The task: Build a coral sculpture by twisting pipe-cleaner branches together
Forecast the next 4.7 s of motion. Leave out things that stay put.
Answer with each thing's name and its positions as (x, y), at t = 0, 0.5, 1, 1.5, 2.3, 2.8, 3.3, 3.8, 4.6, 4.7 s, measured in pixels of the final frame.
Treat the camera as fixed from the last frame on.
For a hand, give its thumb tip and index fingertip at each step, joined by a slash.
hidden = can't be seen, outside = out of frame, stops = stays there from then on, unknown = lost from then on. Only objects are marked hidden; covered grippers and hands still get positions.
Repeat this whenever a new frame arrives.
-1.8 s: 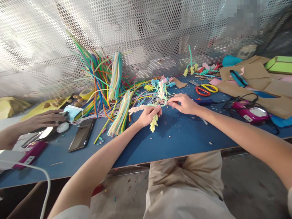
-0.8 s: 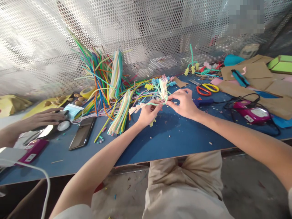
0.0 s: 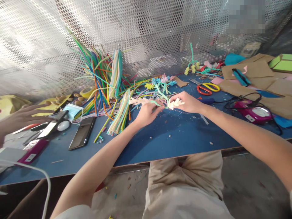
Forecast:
pipe-cleaner coral sculpture with mint stem and yellow and peach tips: (159, 105) (155, 97) (157, 101) (156, 99) (159, 103) (154, 96) (158, 100) (154, 96) (156, 102) (156, 101)
left hand: (164, 107)/(163, 110) (159, 98)/(158, 105) (163, 103)/(163, 107) (158, 99)/(158, 104) (163, 106)/(161, 109) (156, 96)/(155, 101) (161, 102)/(157, 108) (156, 96)/(155, 103) (160, 103)/(158, 109) (159, 103)/(156, 108)
right hand: (169, 107)/(170, 109) (169, 99)/(167, 94) (167, 104)/(165, 103) (163, 105)/(163, 107) (174, 93)/(172, 96) (163, 108)/(161, 109) (172, 95)/(169, 95) (164, 107)/(168, 114) (171, 96)/(171, 100) (171, 96)/(172, 99)

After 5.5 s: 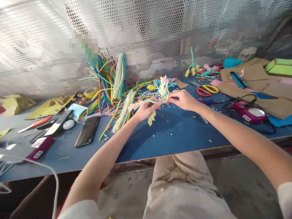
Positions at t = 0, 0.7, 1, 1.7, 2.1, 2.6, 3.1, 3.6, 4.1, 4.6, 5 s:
pipe-cleaner coral sculpture with mint stem and yellow and peach tips: (157, 102) (159, 103) (159, 104) (158, 104) (156, 103) (157, 105) (157, 103) (156, 102) (155, 109) (153, 112) (153, 112)
left hand: (163, 103)/(160, 108) (159, 105)/(160, 105) (158, 105)/(157, 109) (159, 105)/(158, 110) (159, 104)/(160, 110) (155, 106)/(156, 105) (156, 104)/(156, 105) (157, 103)/(156, 107) (161, 109)/(156, 119) (161, 111)/(160, 121) (162, 112)/(152, 119)
right hand: (166, 100)/(166, 103) (166, 103)/(169, 106) (166, 104)/(167, 104) (165, 105)/(165, 103) (165, 103)/(162, 102) (163, 105)/(164, 106) (164, 104)/(165, 108) (165, 107)/(162, 104) (166, 109)/(161, 108) (165, 113)/(161, 110) (166, 109)/(162, 109)

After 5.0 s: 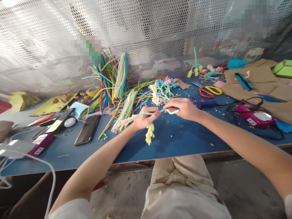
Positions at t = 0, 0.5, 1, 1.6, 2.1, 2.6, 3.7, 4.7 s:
pipe-cleaner coral sculpture with mint stem and yellow and peach tips: (153, 113) (154, 114) (151, 109) (152, 111) (151, 109) (152, 110) (157, 102) (158, 103)
left hand: (162, 113)/(152, 120) (163, 116)/(152, 121) (159, 109)/(150, 116) (160, 111)/(150, 118) (158, 109)/(149, 116) (160, 110)/(152, 118) (159, 103)/(158, 110) (158, 105)/(158, 108)
right hand: (167, 110)/(163, 110) (163, 110)/(167, 115) (167, 109)/(161, 107) (164, 108)/(164, 108) (168, 105)/(164, 104) (165, 110)/(162, 110) (168, 101)/(166, 102) (168, 100)/(168, 100)

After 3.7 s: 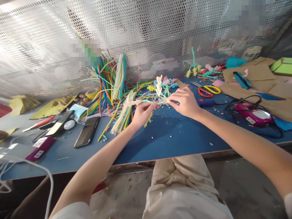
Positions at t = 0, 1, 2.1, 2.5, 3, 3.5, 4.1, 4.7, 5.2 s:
pipe-cleaner coral sculpture with mint stem and yellow and peach tips: (155, 103) (157, 104) (156, 106) (161, 99) (169, 88) (170, 90) (173, 98) stops
left hand: (158, 104)/(157, 111) (157, 105)/(157, 109) (161, 106)/(161, 110) (150, 101)/(161, 105) (164, 110)/(165, 105) (162, 107)/(162, 109) (163, 112)/(163, 113) (162, 110)/(159, 110) (161, 109)/(164, 111)

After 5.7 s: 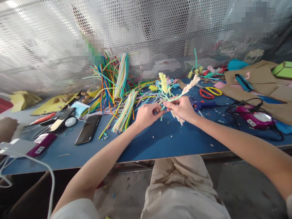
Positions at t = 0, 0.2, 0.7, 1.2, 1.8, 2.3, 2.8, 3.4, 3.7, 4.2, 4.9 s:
pipe-cleaner coral sculpture with mint stem and yellow and peach tips: (173, 99) (173, 97) (173, 96) (173, 96) (174, 105) (172, 107) (172, 106) (173, 104) (174, 102) (175, 102) (178, 100)
left hand: (165, 112)/(161, 112) (166, 113)/(163, 111) (162, 109)/(161, 102) (156, 104)/(155, 99) (161, 109)/(161, 106) (161, 112)/(162, 112) (160, 109)/(159, 111) (160, 109)/(159, 110) (158, 105)/(158, 106) (159, 106)/(160, 102) (162, 108)/(161, 109)
right hand: (162, 104)/(167, 109) (165, 99)/(170, 107) (167, 98)/(172, 105) (168, 100)/(172, 104) (168, 113)/(172, 114) (165, 116)/(168, 117) (167, 111)/(172, 114) (168, 108)/(171, 111) (169, 107)/(174, 110) (170, 107)/(175, 110) (172, 105)/(175, 108)

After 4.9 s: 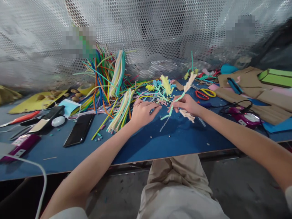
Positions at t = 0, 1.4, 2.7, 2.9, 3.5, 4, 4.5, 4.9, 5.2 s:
left hand: (160, 107)/(159, 109) (164, 106)/(166, 106) (166, 108)/(169, 111) (168, 113)/(169, 115) (164, 113)/(164, 114) (170, 120)/(168, 126) (165, 112)/(163, 115) (166, 110)/(162, 113) (164, 109)/(168, 116)
right hand: (171, 105)/(173, 108) (174, 100)/(174, 103) (172, 102)/(170, 106) (170, 105)/(170, 106) (168, 104)/(171, 113) (170, 109)/(173, 115) (170, 104)/(172, 112) (170, 102)/(172, 110) (172, 104)/(174, 109)

